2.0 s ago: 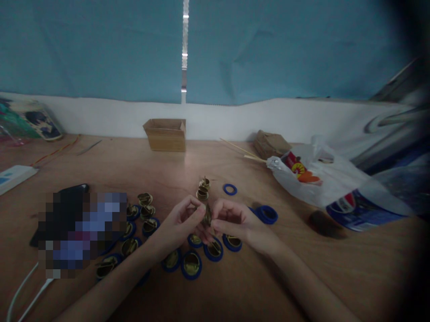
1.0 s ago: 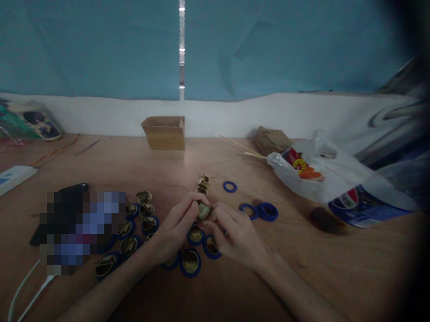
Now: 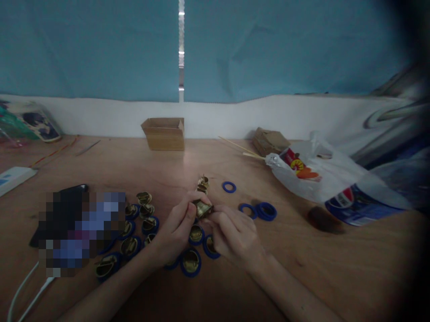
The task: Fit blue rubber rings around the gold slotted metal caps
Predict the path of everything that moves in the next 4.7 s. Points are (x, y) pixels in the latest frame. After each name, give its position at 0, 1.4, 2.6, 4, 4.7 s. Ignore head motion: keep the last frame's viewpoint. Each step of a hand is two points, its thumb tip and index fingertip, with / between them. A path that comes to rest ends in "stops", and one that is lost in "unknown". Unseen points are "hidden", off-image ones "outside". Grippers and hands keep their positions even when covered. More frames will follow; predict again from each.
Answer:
left hand: (196, 201)/(209, 206) (200, 204)/(209, 207) (197, 197)/(208, 203) (206, 207)/(206, 203) (203, 212)/(205, 199)
right hand: (215, 218)/(209, 226) (216, 220)/(205, 222) (207, 219)/(212, 217) (216, 207)/(222, 215) (217, 201)/(220, 208)

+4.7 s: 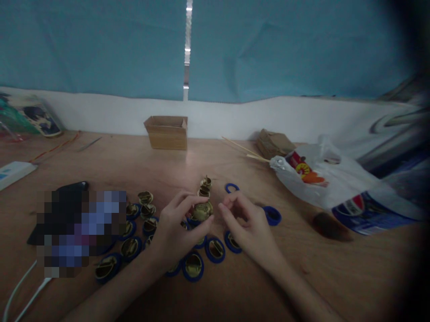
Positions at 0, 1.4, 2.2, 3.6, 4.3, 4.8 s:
gold slotted metal cap: (202, 211) (173, 205) (168, 204) stops
gold slotted metal cap: (204, 192) (204, 192) (208, 192) (220, 207) (218, 209) (219, 210)
blue rubber ring: (271, 214) hidden (271, 208) (221, 206) stops
left hand: (207, 216)/(209, 201) (177, 201)/(173, 201) (210, 195)/(208, 190) (214, 202)/(212, 190) (210, 201)/(210, 192) (212, 202)/(212, 197)
right hand: (221, 205)/(225, 211) (251, 208)/(254, 206) (261, 204)/(262, 201) (217, 218)/(219, 192) (227, 207)/(220, 195) (227, 208)/(223, 200)

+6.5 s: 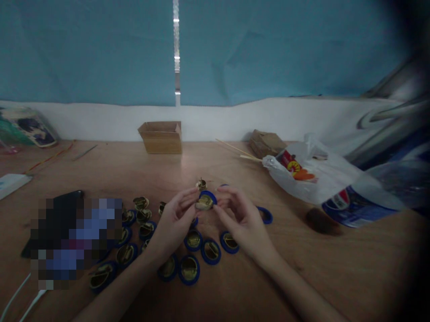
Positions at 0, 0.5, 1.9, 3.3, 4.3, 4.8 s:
left hand: (204, 203)/(201, 190) (211, 209)/(206, 195) (209, 207)/(202, 194) (210, 210)/(202, 195) stops
right hand: (216, 206)/(217, 191) (220, 208)/(213, 198) (228, 221)/(221, 215) (222, 214)/(217, 219) (218, 221)/(222, 215) (219, 219)/(224, 217)

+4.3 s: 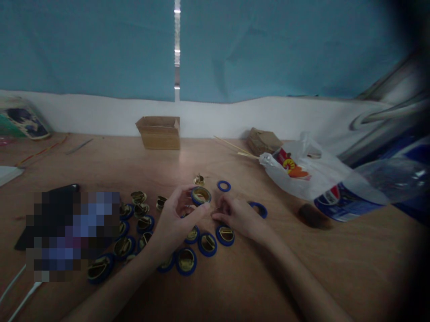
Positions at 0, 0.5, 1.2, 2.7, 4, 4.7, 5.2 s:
gold slotted metal cap: (200, 197) (201, 196) (201, 198) (214, 217) (209, 208) (201, 209) (205, 212)
blue rubber ring: (200, 197) (201, 196) (201, 198) (213, 217) (209, 208) (202, 208) (205, 212)
left hand: (209, 203)/(202, 190) (209, 204)/(202, 189) (211, 207)/(203, 190) (210, 221)/(213, 206) (212, 214)/(216, 199) (208, 213)/(207, 197) (211, 217)/(209, 199)
right hand: (215, 215)/(219, 209) (216, 213)/(221, 212) (216, 200)/(223, 210) (214, 210)/(223, 217) (215, 201)/(217, 209) (207, 210)/(213, 214) (225, 186)/(228, 197)

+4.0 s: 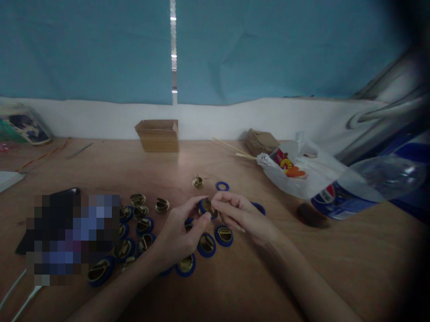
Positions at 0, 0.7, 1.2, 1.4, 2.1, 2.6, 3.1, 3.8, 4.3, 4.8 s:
gold slotted metal cap: (207, 208) (198, 210) (202, 213) (202, 220) (203, 214) stops
gold slotted metal cap: (198, 182) (198, 182) (198, 182) (198, 182) (198, 182) (198, 182) (198, 182) (195, 181) (195, 176) (196, 196)
blue rubber ring: (206, 208) (199, 209) (203, 213) (203, 221) (203, 215) stops
blue rubber ring: hidden hidden (238, 210) (238, 210) (238, 207) (218, 180) (207, 180) (196, 181) (196, 176) (196, 195)
left hand: (210, 214)/(213, 200) (206, 214)/(204, 198) (209, 217)/(206, 200) (211, 223)/(206, 215) (203, 216)/(203, 221) (196, 209)/(197, 215) (195, 207)/(196, 213) (195, 208)/(197, 214) (191, 200)/(192, 199) (193, 193)/(197, 188)
right hand: (212, 201)/(214, 209) (205, 210)/(210, 215) (222, 186)/(225, 198) (245, 182)/(246, 188) (238, 211)/(237, 200) (212, 183)/(211, 175) unknown

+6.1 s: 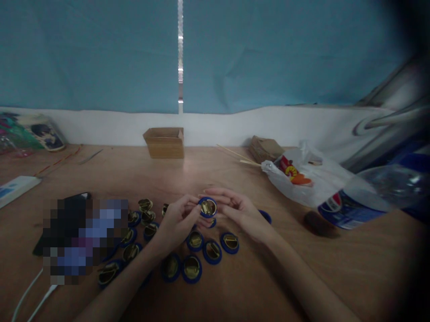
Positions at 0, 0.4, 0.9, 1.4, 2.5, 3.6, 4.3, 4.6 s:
gold slotted metal cap: (208, 207) (210, 206) (209, 204) (206, 205) (195, 214) stops
blue rubber ring: (208, 207) (210, 206) (209, 204) (206, 202) (197, 207) stops
left hand: (204, 205)/(206, 206) (209, 206)/(210, 205) (211, 211)/(210, 200) (204, 200)/(203, 197) (200, 198)/(201, 199) stops
right hand: (215, 207)/(207, 192) (217, 204)/(209, 190) (217, 209)/(211, 189) (223, 202)/(217, 186) unknown

